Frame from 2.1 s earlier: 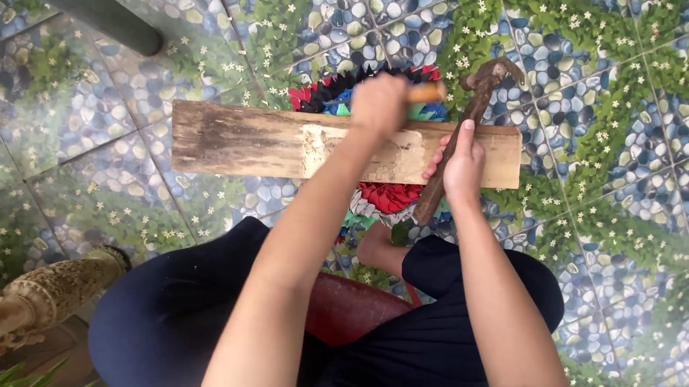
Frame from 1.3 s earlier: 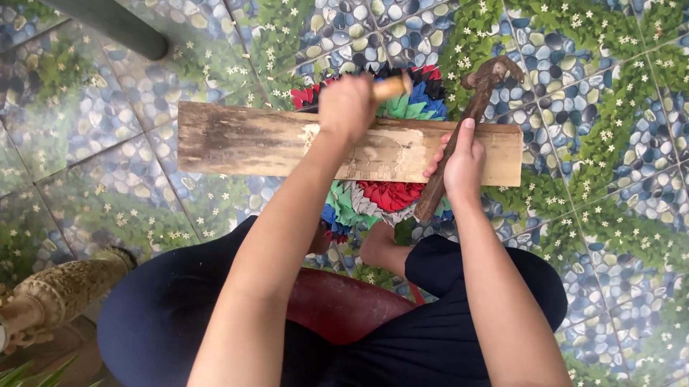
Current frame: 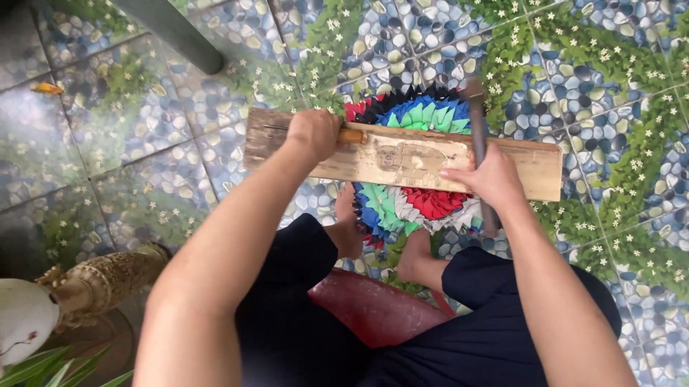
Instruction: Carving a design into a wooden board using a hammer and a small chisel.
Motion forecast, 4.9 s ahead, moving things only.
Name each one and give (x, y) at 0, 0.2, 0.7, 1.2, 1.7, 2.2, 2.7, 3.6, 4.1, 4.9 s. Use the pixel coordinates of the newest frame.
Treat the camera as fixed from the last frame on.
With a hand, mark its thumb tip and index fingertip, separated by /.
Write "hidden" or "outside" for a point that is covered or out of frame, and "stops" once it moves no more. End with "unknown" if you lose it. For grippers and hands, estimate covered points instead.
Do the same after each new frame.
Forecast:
wooden board: (403, 155) (403, 156) (399, 159) (396, 158) (390, 160) (387, 168) stops
claw hammer: (481, 154) (461, 155) (462, 151) (461, 156) (464, 149) (476, 145) (504, 143) (505, 145) (515, 154) (595, 228)
small chisel with wooden handle: (326, 133) (329, 133) (334, 138) (325, 141) (321, 141) (431, 86) (470, 81) (485, 113) (491, 167) (494, 156)
left hand: (336, 150)/(330, 130) (337, 136)/(334, 132) (334, 135)/(333, 142) (327, 138)/(324, 143) (322, 140)/(321, 145) (452, 74)/(443, 97) (496, 65)/(477, 86) (519, 109)/(497, 120) (520, 176)/(516, 157) (522, 137)/(509, 159)
right hand: (446, 177)/(474, 167) (441, 176)/(469, 165) (440, 159)/(467, 164) (433, 174)/(465, 163) (447, 159)/(467, 160) (466, 150)/(471, 161) (495, 145)/(487, 157) (496, 143)/(488, 159) (512, 175)/(509, 177) (600, 254)/(554, 250)

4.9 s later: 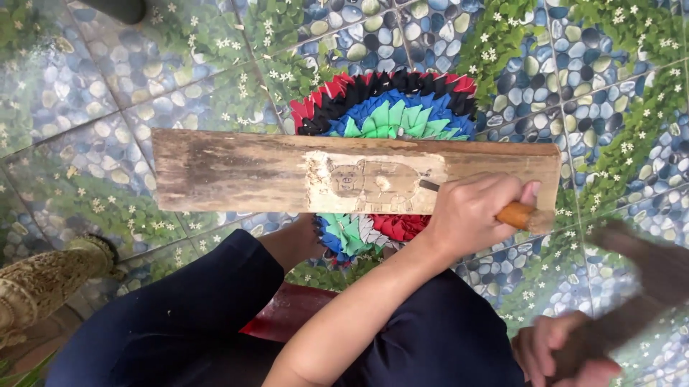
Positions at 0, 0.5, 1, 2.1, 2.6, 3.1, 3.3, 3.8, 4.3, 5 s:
claw hammer: (608, 328) (600, 319) (613, 324) (607, 194) (611, 197) (601, 198) (606, 202) (630, 207) outside outside
small chisel with wooden handle: (490, 205) (495, 204) (498, 203) (485, 225) (509, 199) (502, 184) (489, 159) (466, 121) (487, 152) (487, 150)
left hand: (531, 188)/(509, 210) (528, 186)/(519, 204) (538, 188)/(520, 208) (531, 273)/(494, 235) (561, 220)/(524, 198) (551, 200)/(526, 185) (530, 161)/(528, 147) (504, 116)/(486, 119) (528, 164)/(493, 144) (519, 157)/(498, 143)
right hand: (611, 368)/(552, 344) (603, 359)/(544, 348) (578, 337)/(567, 374) (635, 199)/(581, 205) (633, 208)/(578, 212) (624, 206)/(568, 212) (627, 211)/(573, 215) (651, 229)/(585, 227) outside/(609, 292) outside/(640, 317)

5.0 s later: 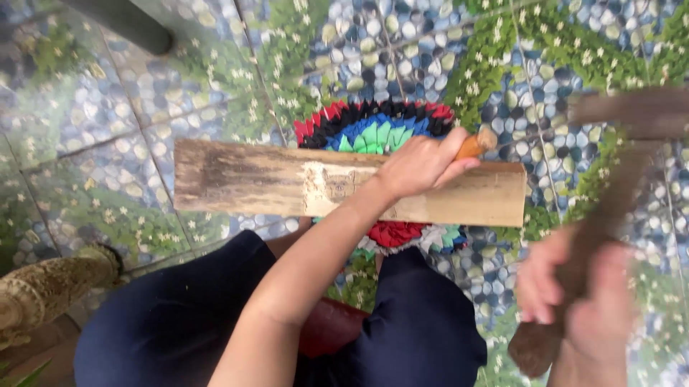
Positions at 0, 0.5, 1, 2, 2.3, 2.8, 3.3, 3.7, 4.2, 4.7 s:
claw hammer: (594, 231) (483, 191) (473, 185) (470, 185) (470, 184) (478, 188) (534, 159) (501, 154) (571, 141) (486, 181)
small chisel with wooden handle: (452, 157) (450, 134) (451, 129) (408, 122) (409, 123) (406, 134) (416, 135) (418, 135) (420, 138) (421, 132)
left hand: (476, 162)/(462, 152) (476, 135)/(465, 126) (474, 127)/(459, 122) (425, 102)/(422, 108) (425, 103)/(423, 111) (422, 131)/(419, 142) (431, 135)/(418, 153) (432, 138)/(421, 153) (435, 140)/(428, 153) (438, 138)/(423, 140)
right hand: (607, 248)/(548, 267) (492, 185)/(466, 201) (482, 179)/(455, 194) (479, 178)/(453, 192) (479, 177)/(453, 193) (490, 181)/(461, 197) (549, 154)/(498, 189) (495, 138)/(487, 182) (609, 125)/(528, 176) (493, 169)/(467, 187)

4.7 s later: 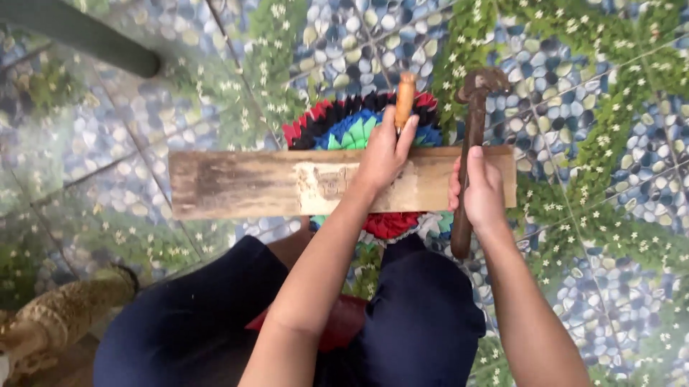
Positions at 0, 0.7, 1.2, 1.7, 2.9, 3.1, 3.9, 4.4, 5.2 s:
claw hammer: (472, 159) (465, 158) (466, 157) (466, 158) (465, 159) (465, 156) (465, 157) (464, 158) (467, 135)
small chisel with wooden handle: (402, 118) (393, 114) (381, 112) (389, 114) (410, 122) (376, 116) (384, 118) (384, 116) (394, 126)
left hand: (418, 122)/(406, 126) (406, 107)/(405, 113) (386, 108)/(387, 105) (393, 110)/(392, 116) (421, 120)/(413, 124) (386, 109)/(387, 113) (400, 111)/(391, 111) (399, 109)/(391, 110) (413, 121)/(402, 127)
right hand: (477, 147)/(453, 167) (473, 146)/(447, 167) (474, 146)/(449, 167) (474, 146)/(449, 167) (474, 147)/(449, 166) (475, 146)/(450, 165) (473, 147)/(449, 166) (472, 147)/(449, 166) (485, 102)/(454, 152)

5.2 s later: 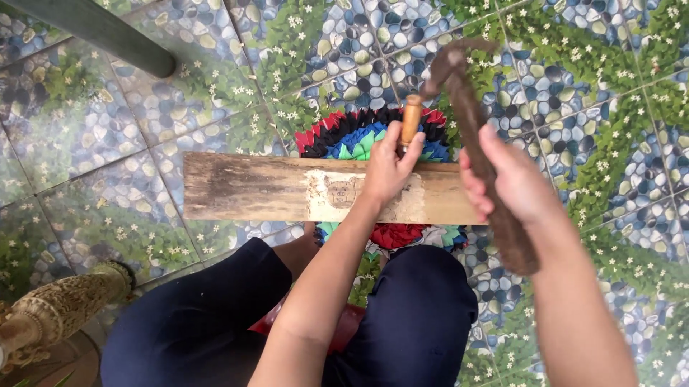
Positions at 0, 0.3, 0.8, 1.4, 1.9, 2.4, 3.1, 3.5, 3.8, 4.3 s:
claw hammer: (479, 154) (510, 135) (504, 132) (480, 141) (509, 137) (549, 132) (537, 121) (486, 157) (488, 162) (481, 162)
small chisel with wooden handle: (406, 141) (408, 137) (397, 136) (412, 139) (414, 139) (413, 139) (417, 140) (418, 136) (421, 135) (408, 131)
left hand: (425, 137)/(414, 142) (424, 137)/(412, 145) (412, 130)/(408, 136) (427, 138)/(416, 146) (428, 139)/(418, 146) (429, 140)/(417, 149) (432, 142)/(416, 149) (434, 139)/(419, 142) (436, 136)/(418, 143) (423, 129)/(419, 136)
right hand: (498, 124)/(466, 169) (525, 106)/(485, 157) (505, 103)/(483, 153) (477, 124)/(465, 168) (525, 114)/(487, 169) (575, 117)/(520, 162) (567, 103)/(511, 149) (497, 151)/(467, 167) (495, 163)/(467, 174) (490, 165)/(461, 172)

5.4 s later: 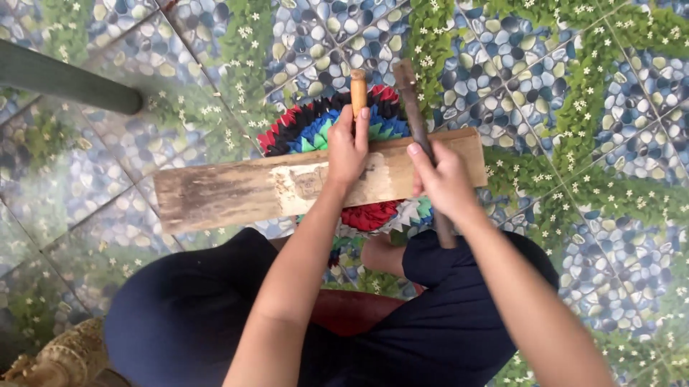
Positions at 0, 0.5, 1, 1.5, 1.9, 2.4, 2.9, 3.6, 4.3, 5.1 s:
small chisel with wooden handle: (360, 114) (347, 115) (363, 114) (345, 116) (354, 114) (345, 115) (368, 119) (352, 116) (346, 118) (351, 116)
left hand: (364, 111)/(363, 125) (354, 112)/(357, 116) (369, 109)/(366, 124) (350, 110)/(352, 124) (359, 108)/(360, 122) (349, 109)/(351, 124) (380, 112)/(376, 125) (363, 110)/(362, 121) (353, 112)/(349, 123) (362, 109)/(358, 122)
right hand: (410, 146)/(412, 168) (416, 141)/(405, 154) stops

